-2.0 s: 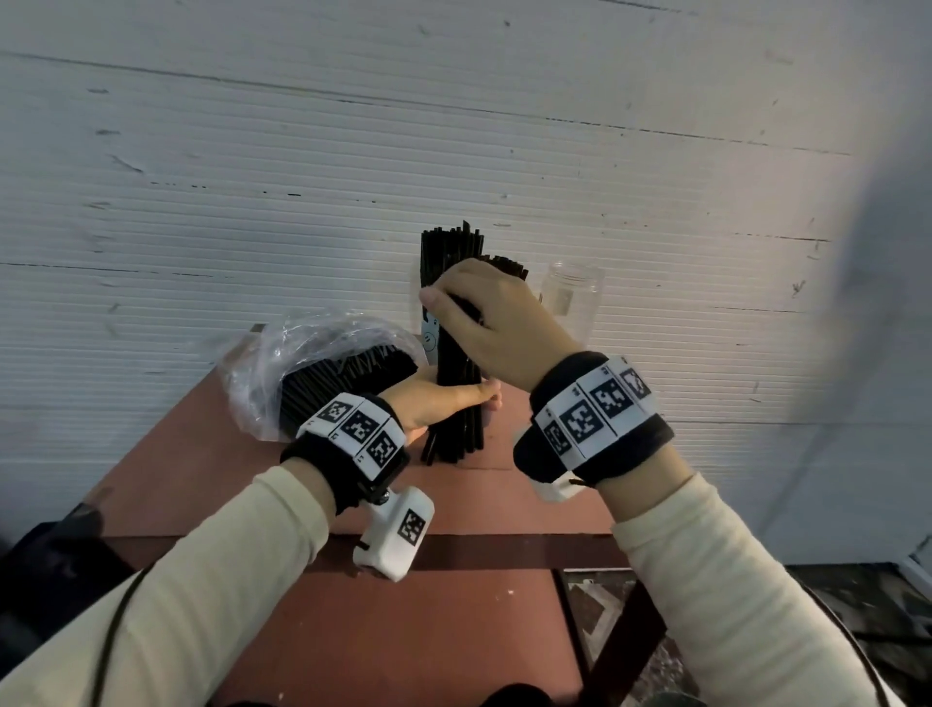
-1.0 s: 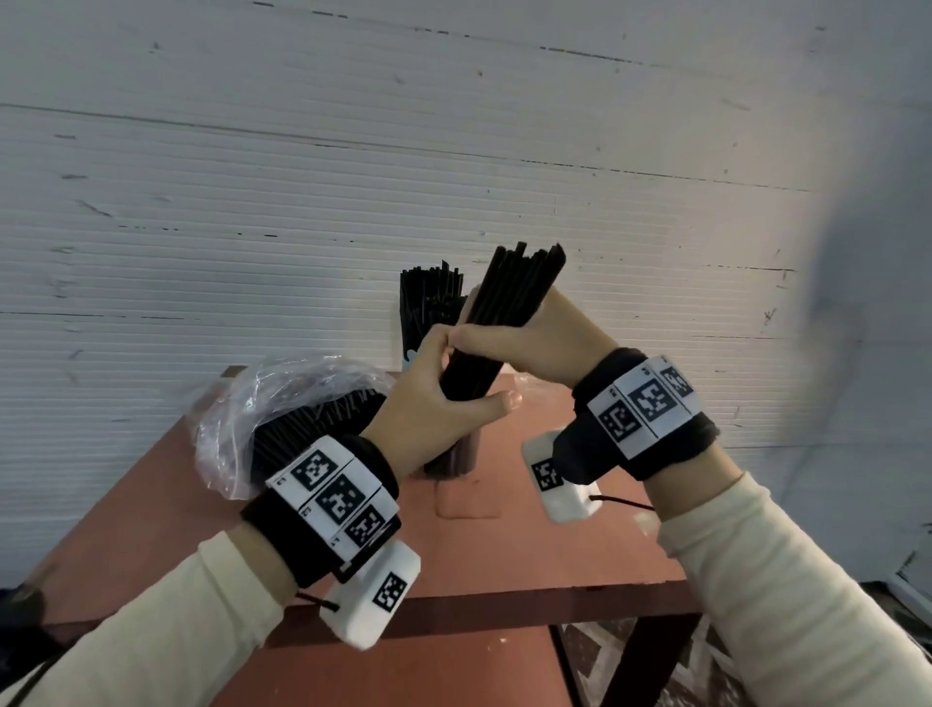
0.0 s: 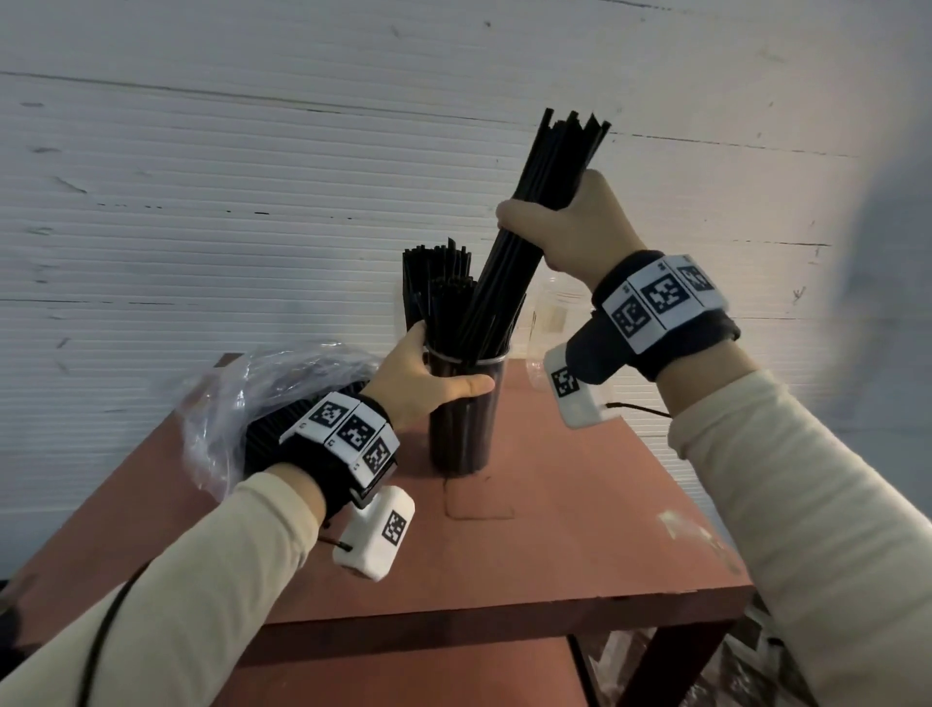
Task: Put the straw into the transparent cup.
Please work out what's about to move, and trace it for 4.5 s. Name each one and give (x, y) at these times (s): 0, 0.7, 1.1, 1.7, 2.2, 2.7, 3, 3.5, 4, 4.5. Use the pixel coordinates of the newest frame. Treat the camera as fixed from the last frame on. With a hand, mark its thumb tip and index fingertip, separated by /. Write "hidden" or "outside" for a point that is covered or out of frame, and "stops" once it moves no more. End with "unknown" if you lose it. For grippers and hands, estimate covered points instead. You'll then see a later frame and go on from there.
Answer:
bundle of black straws: (530, 236) (538, 233) (516, 258) (537, 235) (505, 266) (474, 339) (474, 339) (474, 339) hidden hidden
right hand: (504, 210)/(542, 216) (519, 200)/(529, 204) (496, 238)/(534, 243) (520, 205)/(556, 211) (478, 238)/(519, 247) (457, 215)/(511, 133) (482, 254)/(473, 225) (497, 278)/(486, 224) (486, 321)/(480, 273) (483, 313)/(465, 290)

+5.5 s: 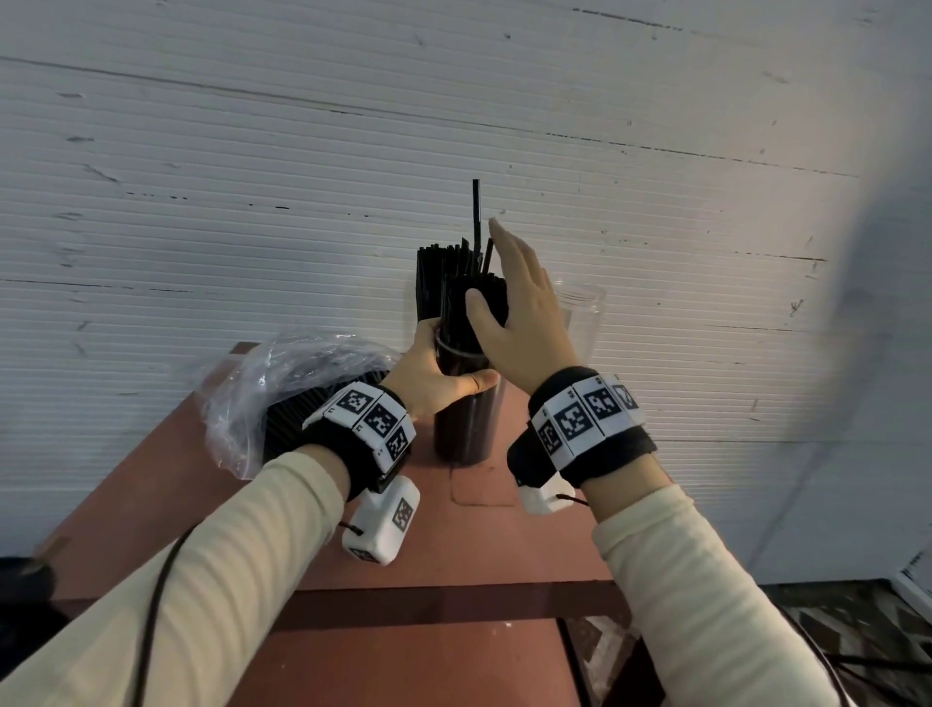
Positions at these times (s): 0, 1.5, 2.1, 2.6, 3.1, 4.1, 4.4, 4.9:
transparent plastic cup: (467, 408) (467, 408) (467, 408) (481, 401) (511, 367) (500, 354) (500, 354) hidden
clear plastic jar: (580, 324) (580, 324) (580, 324) (580, 324) (580, 324) (566, 332) (570, 343) (509, 374)
left hand: (494, 374)/(451, 323) (474, 376)/(442, 326) (472, 375)/(443, 325) (489, 376)/(465, 320) (475, 322)/(403, 279) (460, 343)/(419, 328) (463, 342)/(425, 328) (436, 330)/(419, 307)
right hand: (474, 287)/(492, 220) (476, 295)/(469, 262) (458, 312)/(465, 269) (471, 349)/(521, 310) (499, 316)/(528, 307) (552, 308)/(604, 294) (563, 318)/(609, 302) (499, 355)/(545, 324)

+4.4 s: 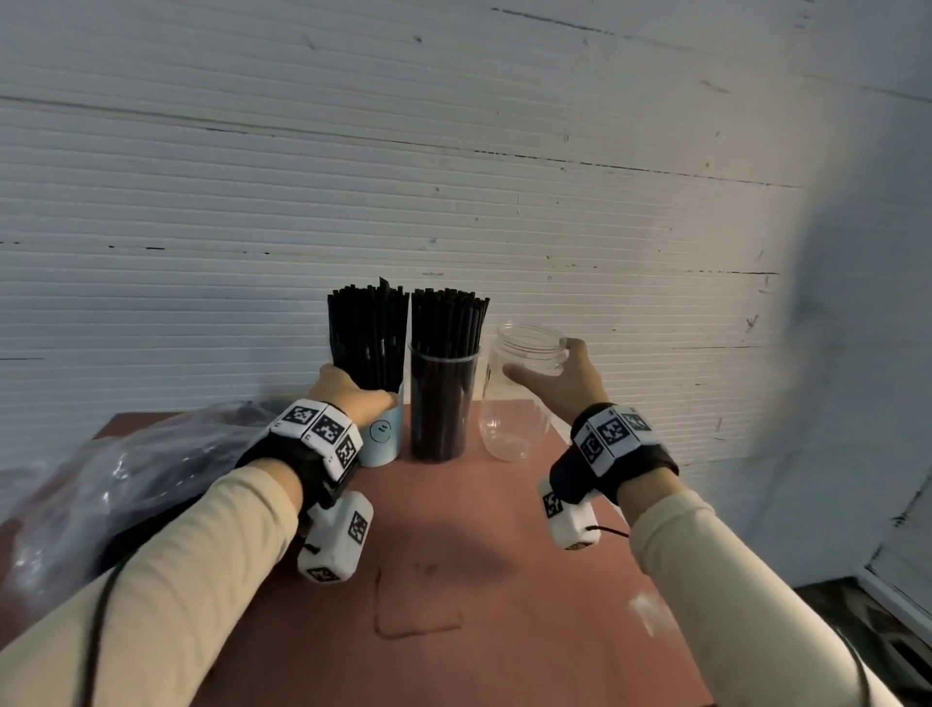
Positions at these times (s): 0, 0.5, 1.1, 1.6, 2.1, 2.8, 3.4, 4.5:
clear plastic jar: (520, 391) (446, 445) (402, 473) (411, 451) stops
bundle of black straws: hidden hidden hidden hidden hidden (245, 485) (345, 495) (347, 504)
clear plastic bag of straws: (146, 488) (146, 488) (219, 503) (181, 484) (178, 489) (186, 498) (132, 526) (132, 526)
left hand: (395, 398)/(350, 382) (351, 396)/(332, 367) (148, 493)/(203, 454) (75, 460)/(162, 420) (94, 466)/(169, 414) (120, 480)/(183, 419) (316, 531)/(328, 503) (414, 492)/(402, 468)
right hand: (509, 364)/(561, 339) (428, 428)/(486, 379) (358, 424)/(453, 331) (165, 523)/(192, 479) (200, 527)/(174, 468) (238, 516)/(204, 500) (325, 566)/(276, 548) (299, 429)/(288, 370)

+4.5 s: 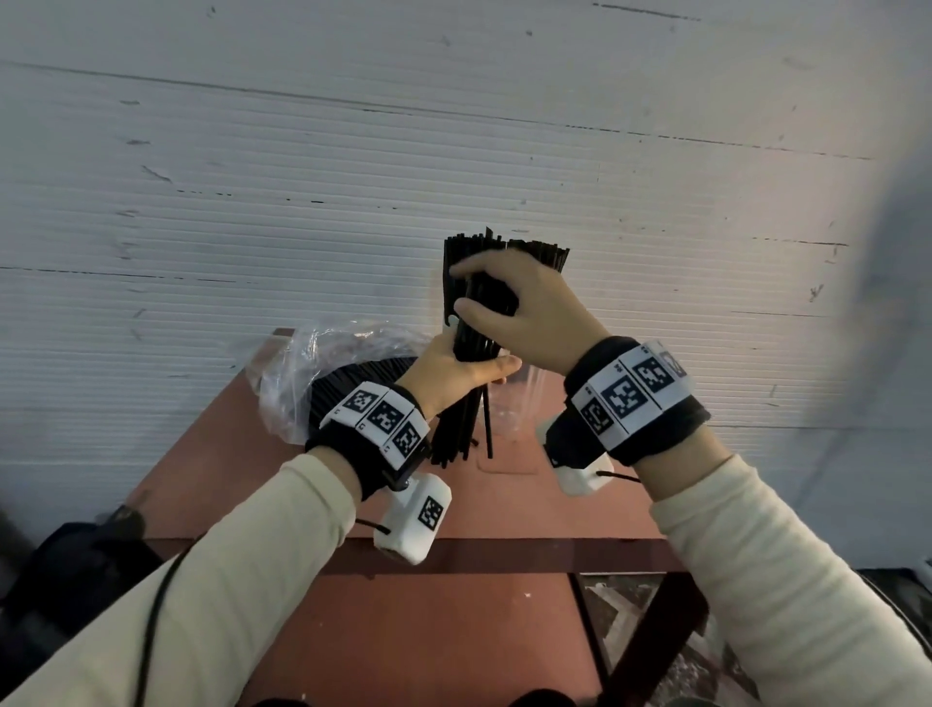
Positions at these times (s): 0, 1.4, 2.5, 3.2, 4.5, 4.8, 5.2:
bundle of black straws: (469, 372) (499, 356) (519, 326) (503, 339) stops
left hand: (518, 363)/(508, 351) (543, 390)/(553, 353) (543, 350)/(503, 293) (541, 354)/(492, 296) (310, 369)/(354, 332) (304, 368)/(349, 334) (315, 354)/(355, 312)
right hand: (459, 302)/(451, 269) (471, 333)/(478, 330) (492, 295)/(520, 302) (516, 268)/(530, 272) (427, 413)/(424, 400) (417, 406)/(401, 405) (319, 396)/(342, 367)

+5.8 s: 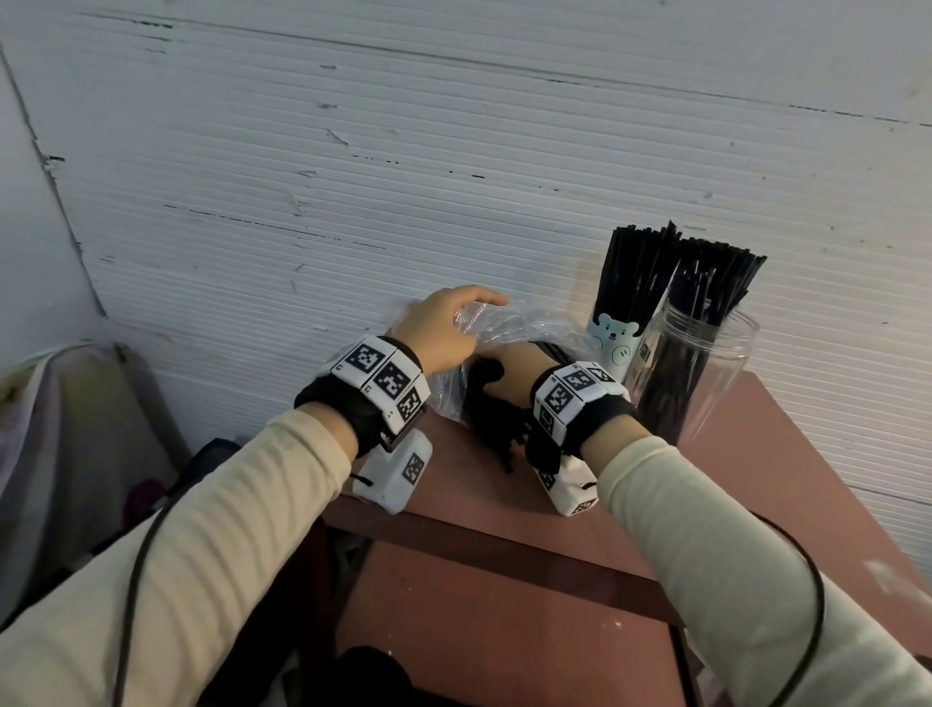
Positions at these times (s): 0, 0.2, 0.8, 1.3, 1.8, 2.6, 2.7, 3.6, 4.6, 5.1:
bundle of black straws: (492, 373) (500, 375) (585, 385) (729, 401) (720, 433) (791, 421) (791, 409) (875, 212) (771, 312) (738, 338)
left hand: (466, 341)/(512, 301) (463, 344)/(510, 304) (501, 347)/(529, 299) (659, 398)/(655, 388) (702, 431)/(694, 424) (773, 442)/(735, 440) (767, 452)/(748, 443) (724, 377)/(683, 298) (720, 376)/(677, 302) (748, 376)/(674, 303)
right hand: (485, 372)/(476, 359) (501, 383)/(481, 374) (567, 402)/(541, 386) (679, 406)/(649, 374) (666, 317)/(649, 300) (662, 383)/(685, 367) (683, 374)/(718, 380) (788, 181)/(849, 185) (697, 277)/(702, 294) (694, 261)/(674, 255)

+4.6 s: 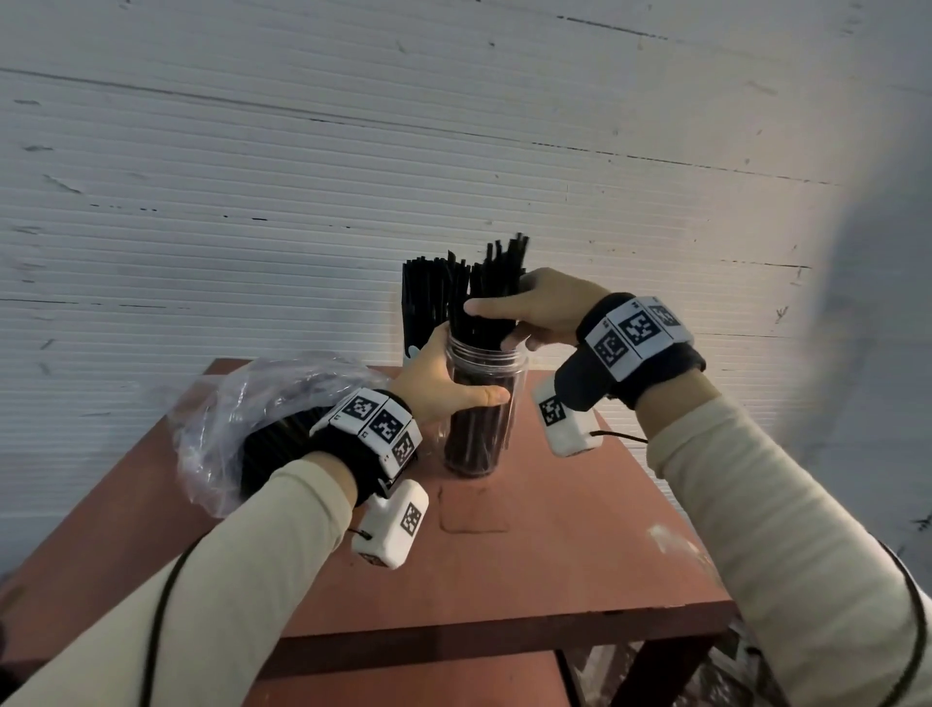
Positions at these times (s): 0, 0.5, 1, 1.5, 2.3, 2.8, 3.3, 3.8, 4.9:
bundle of black straws: (489, 343) (469, 372) stops
bundle of black straws: hidden hidden hidden (303, 461) (287, 455) (307, 444) (398, 456) (401, 431) (377, 378)
clear plastic bag of straws: (265, 426) (265, 426) (265, 426) (279, 433) (260, 437) (246, 442) (205, 457) stops
left hand: (505, 394)/(465, 327) (522, 391)/(462, 328) (419, 370)/(422, 314) (266, 412)/(301, 381) (246, 416)/(290, 370) (260, 414)/(281, 347) (381, 495)/(404, 417) (395, 439)/(395, 429) (372, 401)/(367, 388)
right hand: (457, 306)/(479, 318) (454, 291)/(444, 285) (429, 281)/(429, 245) (272, 462)/(289, 436) (292, 475)/(277, 456) (329, 469)/(286, 459) (402, 481)/(358, 465) (387, 442)/(367, 419) (349, 512)/(345, 517)

